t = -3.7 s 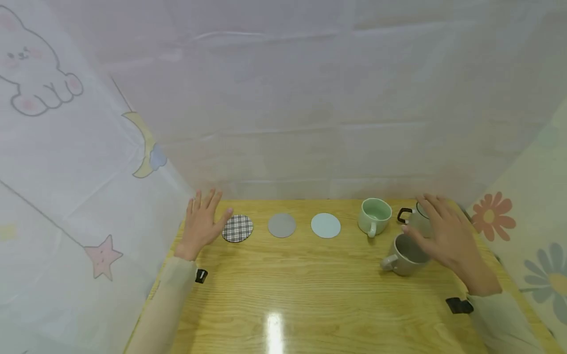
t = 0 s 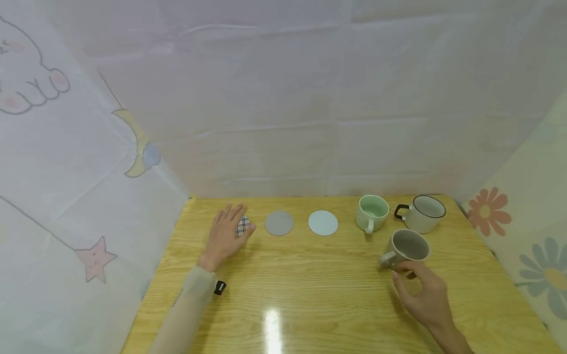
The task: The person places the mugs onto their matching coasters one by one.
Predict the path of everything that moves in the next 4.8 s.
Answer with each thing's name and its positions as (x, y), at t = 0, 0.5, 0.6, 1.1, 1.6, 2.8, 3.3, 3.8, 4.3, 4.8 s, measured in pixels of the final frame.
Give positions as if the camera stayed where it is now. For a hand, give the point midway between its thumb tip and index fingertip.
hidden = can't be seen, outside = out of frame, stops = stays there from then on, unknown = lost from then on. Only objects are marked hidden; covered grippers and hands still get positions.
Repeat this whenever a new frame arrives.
right hand: (403, 274) (397, 271) (396, 270) (392, 269) (387, 267) (385, 262) (385, 263) (387, 265) (388, 266) (390, 269)

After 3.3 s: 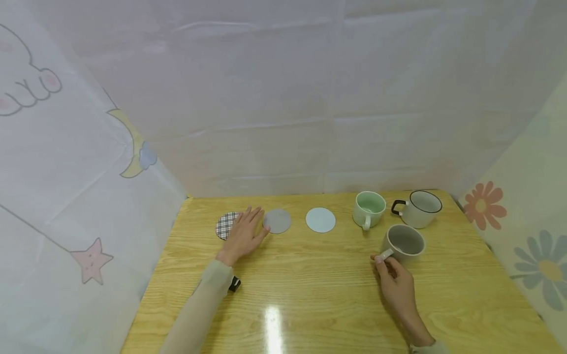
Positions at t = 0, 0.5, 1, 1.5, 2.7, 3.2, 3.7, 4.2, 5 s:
gray-brown ceramic mug: (403, 245) (402, 245) (401, 245) (400, 245) (399, 245) (399, 245) (399, 245) (392, 246) (383, 246)
right hand: (382, 259) (384, 261) (385, 262) (387, 265) (388, 267) (388, 266) (389, 266) (388, 269) (382, 272)

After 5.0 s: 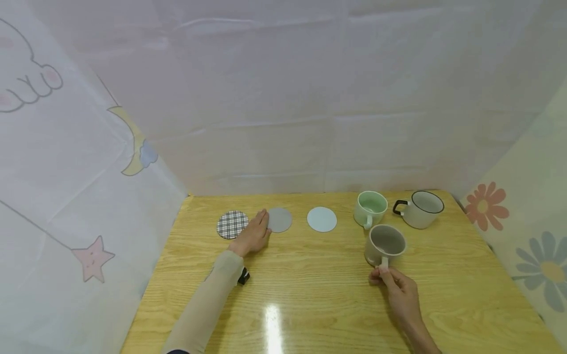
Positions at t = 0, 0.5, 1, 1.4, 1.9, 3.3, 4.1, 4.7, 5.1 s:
gray-brown ceramic mug: (385, 246) (382, 244) (376, 241) (374, 239) (367, 235) (363, 232) (354, 227) (351, 225) (347, 222)
right hand: (383, 272) (381, 271) (376, 268) (374, 265) (367, 263) (364, 261) (356, 255) (353, 254) (350, 251)

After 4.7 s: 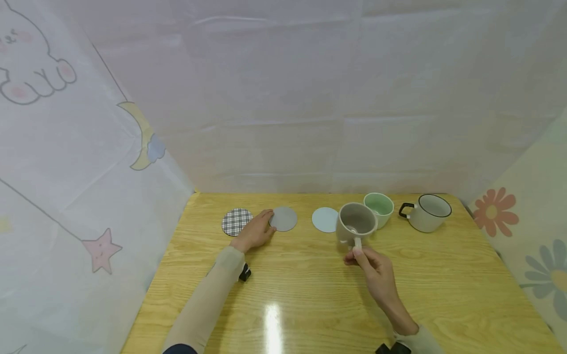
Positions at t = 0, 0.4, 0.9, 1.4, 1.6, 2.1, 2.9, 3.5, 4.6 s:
gray-brown ceramic mug: (356, 226) (352, 223) (348, 221) (344, 220) (343, 220) (341, 221) (336, 219) (333, 218) (328, 216)
right hand: (358, 255) (355, 252) (350, 250) (347, 250) (346, 249) (344, 251) (339, 250) (336, 248) (330, 246)

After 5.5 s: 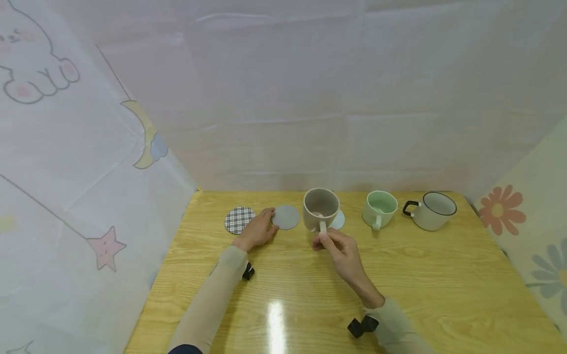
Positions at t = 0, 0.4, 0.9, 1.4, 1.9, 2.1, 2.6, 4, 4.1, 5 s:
gray-brown ceramic mug: (321, 210) (318, 210) (315, 207) (311, 206) (308, 204) (306, 204) (303, 203) (293, 201) (293, 201) (287, 201)
right hand: (324, 241) (321, 239) (317, 237) (312, 234) (309, 232) (307, 231) (304, 228) (293, 225) (293, 225) (287, 224)

